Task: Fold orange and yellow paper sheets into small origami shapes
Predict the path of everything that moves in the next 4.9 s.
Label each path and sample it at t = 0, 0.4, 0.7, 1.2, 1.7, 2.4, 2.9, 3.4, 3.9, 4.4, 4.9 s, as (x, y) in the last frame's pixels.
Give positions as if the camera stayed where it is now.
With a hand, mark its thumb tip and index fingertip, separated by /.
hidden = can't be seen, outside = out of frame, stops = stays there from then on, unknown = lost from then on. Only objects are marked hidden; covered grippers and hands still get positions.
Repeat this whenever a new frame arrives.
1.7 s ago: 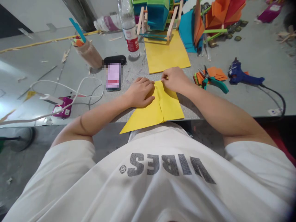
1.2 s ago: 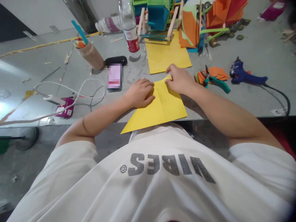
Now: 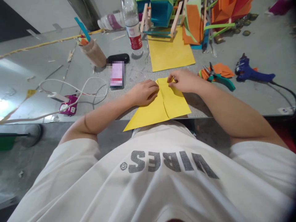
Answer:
yellow paper strip: (175, 99) (177, 95) (176, 93) (176, 94) (175, 90) (178, 83) (194, 36) outside (191, 25) stops
left hand: (154, 95)/(158, 93) (155, 99)/(158, 92) (156, 98)/(158, 95) (155, 98)/(158, 94) (156, 97)/(160, 96) (157, 97)/(160, 96) (157, 98)/(159, 95) (160, 99)/(161, 95) (158, 106)/(162, 92) stops
right hand: (170, 85)/(167, 84) (169, 87)/(167, 83) (169, 86)/(167, 84) (170, 88)/(168, 85) (169, 83)/(170, 82) (176, 79)/(173, 79) (199, 48)/(192, 39) (196, 5)/(192, 7) (185, 22)/(185, 21) (168, 90)/(163, 94) (164, 90)/(162, 96)

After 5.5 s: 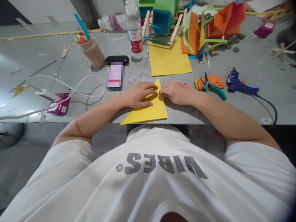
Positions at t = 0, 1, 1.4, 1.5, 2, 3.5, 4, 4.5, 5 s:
pink folding knife: (187, 85) (187, 85) (187, 85) (185, 85) (175, 86) (159, 82) (159, 88) (164, 86) (163, 91)
left hand: (151, 104)/(157, 98) (155, 106)/(160, 97) (155, 106)/(160, 97) (156, 106)/(160, 97) (154, 105)/(160, 97) (152, 94)/(149, 95) (157, 100)/(156, 98) (154, 101)/(156, 98) (154, 101)/(156, 98)
right hand: (162, 95)/(161, 99) (165, 95)/(165, 98) (166, 95)/(167, 98) (168, 92)/(168, 95) (175, 88)/(176, 89) (166, 76)/(173, 84) (155, 86)/(158, 89) (164, 86)/(163, 83) (167, 90)/(165, 93)

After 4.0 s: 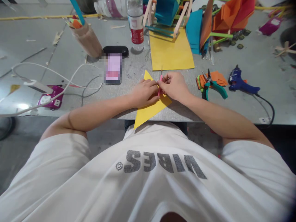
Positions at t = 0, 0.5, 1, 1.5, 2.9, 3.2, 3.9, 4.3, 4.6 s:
pink folding knife: (160, 84) (165, 82) (163, 86) (165, 88) (168, 86) (168, 86) (170, 81) (168, 86) (163, 87)
left hand: (157, 97)/(157, 95) (154, 97)/(156, 95) (154, 97)/(156, 94) (153, 97)/(156, 91) (153, 98)/(156, 92) (153, 98)/(156, 92) (152, 98)/(155, 92) (152, 97)/(154, 90) (152, 96)/(152, 90)
right hand: (156, 82)/(159, 85) (165, 82)/(164, 78) (168, 86)/(165, 89) (169, 89)/(167, 93) (170, 87)/(171, 89) (170, 87)/(170, 92) (171, 81)/(171, 82) (168, 86)/(170, 87) (166, 89)/(165, 88)

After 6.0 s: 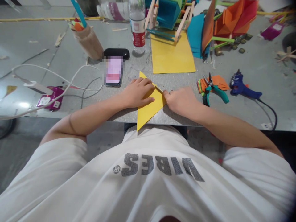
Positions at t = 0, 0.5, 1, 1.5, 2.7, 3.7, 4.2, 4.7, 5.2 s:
yellow paper sheet: (149, 105) (149, 105) (148, 104) (148, 104) (151, 103) (152, 102) (146, 97) (148, 91) (143, 90)
pink folding knife: (162, 92) (163, 92) (164, 92) (165, 92) (191, 84) (172, 87) (190, 74) stops
left hand: (152, 99)/(154, 91) (152, 99)/(155, 92) (151, 99)/(154, 92) (151, 99)/(153, 92) (153, 98)/(154, 91) (153, 97)/(154, 91) (153, 98)/(149, 89) (140, 110)/(144, 99) (126, 91)/(130, 91)
right hand: (171, 97)/(166, 95) (171, 97)/(167, 96) (170, 97)/(167, 97) (170, 96)/(168, 96) (185, 75)/(201, 78) (172, 86)/(173, 89) (154, 103)/(151, 94) (156, 105)/(153, 96) (157, 103)/(151, 84)

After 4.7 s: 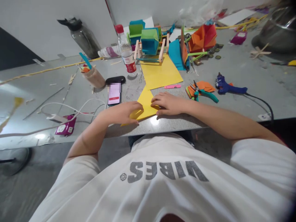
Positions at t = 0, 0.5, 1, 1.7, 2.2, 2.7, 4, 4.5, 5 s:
yellow paper sheet: (144, 105) (140, 105) (132, 90) (141, 84) (146, 77) (149, 80) (160, 106) (160, 110) (159, 113)
left hand: (140, 123)/(143, 112) (126, 109)/(129, 108) (116, 96)/(117, 95) (126, 90)/(117, 76) (131, 99)/(132, 87) (134, 90)/(133, 95) (161, 102)/(158, 100) (163, 104)/(161, 103) (162, 107)/(159, 108)
right hand: (154, 116)/(151, 109) (154, 114)/(146, 98) (157, 89)/(158, 88) (160, 98)/(154, 92) (164, 84)/(167, 87) (164, 88)/(167, 87) (160, 90)/(168, 77) (159, 91)/(167, 82) (158, 93)/(163, 88)

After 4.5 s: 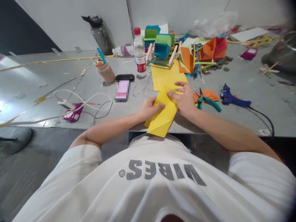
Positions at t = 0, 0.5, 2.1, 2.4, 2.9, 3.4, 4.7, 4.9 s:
yellow paper sheet: (163, 111) (162, 113) (156, 111) (157, 110) (157, 112) (155, 112) (163, 103) (160, 101)
right hand: (165, 93)/(174, 85) (164, 94)/(169, 90) (160, 96)/(165, 96) (160, 95)/(164, 94) (159, 97)/(163, 95) (163, 90)/(170, 97) (174, 80)/(175, 92) (171, 82)/(172, 93)

